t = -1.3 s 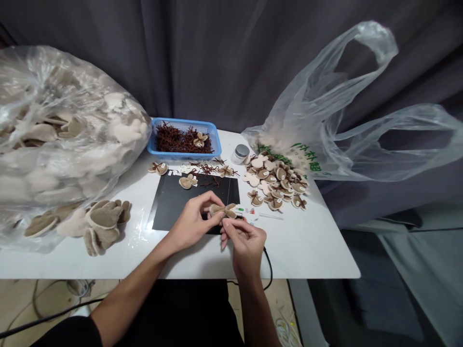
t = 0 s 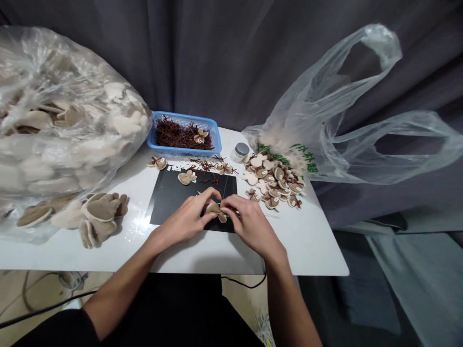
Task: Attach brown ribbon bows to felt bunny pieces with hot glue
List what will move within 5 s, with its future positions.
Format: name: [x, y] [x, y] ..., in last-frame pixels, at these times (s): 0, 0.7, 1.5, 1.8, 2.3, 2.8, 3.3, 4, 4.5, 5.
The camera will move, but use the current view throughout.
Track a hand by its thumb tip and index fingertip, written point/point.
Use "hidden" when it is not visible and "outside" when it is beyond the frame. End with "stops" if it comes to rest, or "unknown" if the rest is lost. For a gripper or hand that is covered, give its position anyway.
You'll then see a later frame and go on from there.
beige felt bunny piece: [216, 210] [216, 211] [212, 210] [213, 211] [209, 215] [193, 200] [192, 199] [200, 195] [199, 192] [201, 191]
pink thread snips: hidden hidden hidden hidden hidden [207, 201] [204, 216] [212, 209] [209, 204] [209, 205]
left hand: [219, 212]/[222, 204] [221, 214]/[218, 208] [220, 214]/[216, 207] [219, 215]/[216, 207] [219, 212]/[213, 209] [201, 197]/[197, 195] [199, 196]/[194, 192] [206, 189]/[201, 187] [207, 186]/[202, 189] [208, 185]/[203, 188]
right hand: [225, 207]/[220, 216] [220, 210]/[218, 214] [218, 209]/[218, 213] [219, 206]/[218, 212] [217, 209]/[222, 200] [212, 217]/[205, 210] [212, 223]/[208, 221] [214, 197]/[206, 217] [206, 192]/[200, 204] [207, 193]/[200, 207]

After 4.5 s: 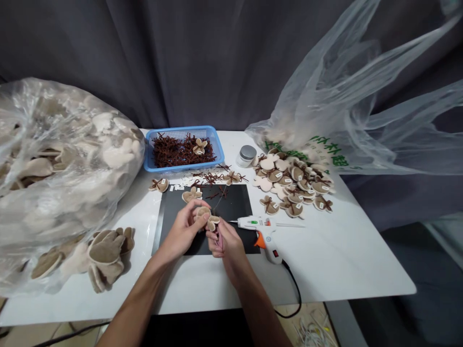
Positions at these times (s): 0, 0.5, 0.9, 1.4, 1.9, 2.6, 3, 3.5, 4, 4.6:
beige felt bunny piece: [206, 218] [208, 217] [206, 217] [205, 216] [208, 217] [199, 231] [188, 241] [192, 248] [193, 253] [181, 258]
left hand: [214, 212]/[210, 211] [214, 212]/[210, 210] [210, 213]/[210, 210] [212, 209]/[210, 210] [215, 211]/[212, 211] [204, 225]/[201, 218] [192, 236]/[189, 229] [195, 244]/[193, 242] [204, 247]/[195, 245] [180, 253]/[173, 254]
right hand: [215, 215]/[211, 226] [215, 216]/[211, 230] [213, 218]/[210, 231] [214, 215]/[209, 228] [213, 216]/[211, 230] [213, 233]/[209, 235] [209, 230]/[204, 229] [201, 236]/[201, 246] [205, 247]/[200, 255] [195, 263]/[191, 268]

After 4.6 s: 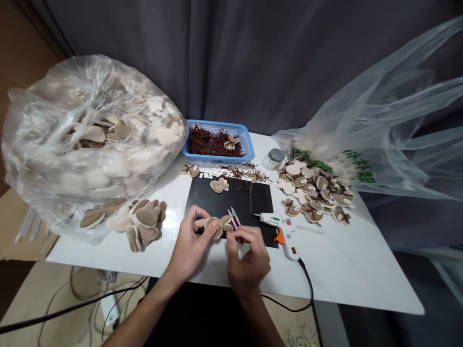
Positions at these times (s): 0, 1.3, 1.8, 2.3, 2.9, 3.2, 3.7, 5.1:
beige felt bunny piece: [218, 226] [229, 255] [231, 265] [235, 275] [227, 265] [229, 266] [227, 278] [224, 266]
left hand: [222, 219]/[209, 223] [229, 266]/[217, 262] [236, 281]/[228, 264] [240, 289]/[230, 267] [231, 278]/[223, 255] [232, 274]/[223, 259] [236, 281]/[226, 269] [228, 268]/[219, 250]
right hand: [230, 232]/[228, 235] [236, 260]/[231, 263] [238, 274]/[232, 276] [241, 278]/[242, 262] [227, 275]/[222, 259] [230, 274]/[223, 263] [227, 279]/[225, 268] [224, 270]/[226, 254]

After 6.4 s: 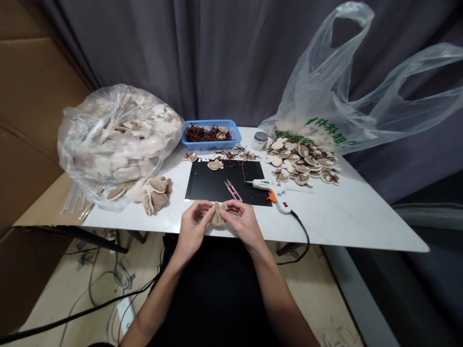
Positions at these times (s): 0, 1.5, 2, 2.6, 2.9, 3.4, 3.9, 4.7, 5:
left hand: [217, 209]/[214, 206] [219, 211]/[213, 208] [218, 210]/[210, 206] [216, 208]/[210, 205] [217, 209]/[212, 207] [216, 209]/[214, 205] [216, 207]/[212, 204] [208, 222]/[217, 213] [206, 222]/[212, 210]
right hand: [215, 210]/[219, 209] [219, 209]/[219, 209] [217, 207]/[219, 204] [217, 208]/[219, 203] [216, 211]/[219, 209] [216, 211]/[219, 210] [218, 209]/[216, 204] [217, 217]/[209, 220] [218, 215]/[215, 218]

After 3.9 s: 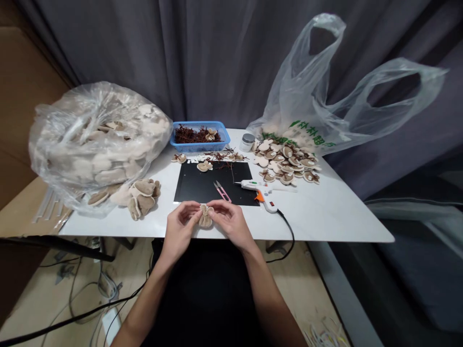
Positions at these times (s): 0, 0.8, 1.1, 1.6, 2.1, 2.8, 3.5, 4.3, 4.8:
beige felt bunny piece: [205, 216] [204, 212] [202, 215] [204, 209] [202, 208] [208, 207] [206, 208] [205, 210] [193, 211]
left hand: [205, 210]/[201, 207] [197, 226]/[206, 216] [195, 226]/[201, 214] [202, 215]/[201, 211] [203, 211]/[199, 209] [207, 213]/[207, 213] [204, 214]/[207, 209] [200, 210]/[199, 210] [191, 212]/[192, 211]
right hand: [207, 213]/[206, 207] [206, 220]/[199, 223] [207, 219]/[204, 221] [202, 212]/[208, 214] [205, 211]/[210, 210] [208, 215]/[214, 211] [210, 214]/[214, 210] [207, 212]/[208, 207] [223, 204]/[224, 210]

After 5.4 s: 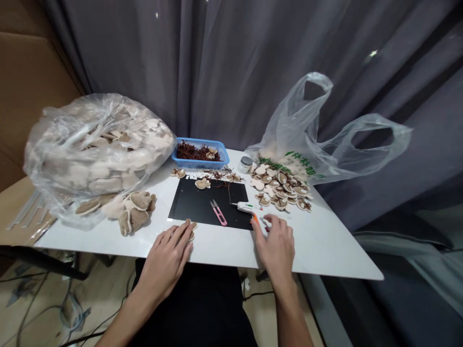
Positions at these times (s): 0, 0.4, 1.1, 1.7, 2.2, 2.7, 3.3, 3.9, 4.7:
beige felt bunny piece: [192, 230] [195, 228] [204, 228] stops
white hot glue gun with orange trigger: [258, 213] [253, 215] [240, 220] [239, 229] stops
left hand: [190, 244]/[197, 226] [200, 249]/[206, 225] [206, 256]/[214, 236] stops
right hand: [255, 220]/[262, 218] [250, 224]/[260, 224] [231, 235]/[245, 234] [235, 244]/[243, 240] [236, 244]/[244, 243] stops

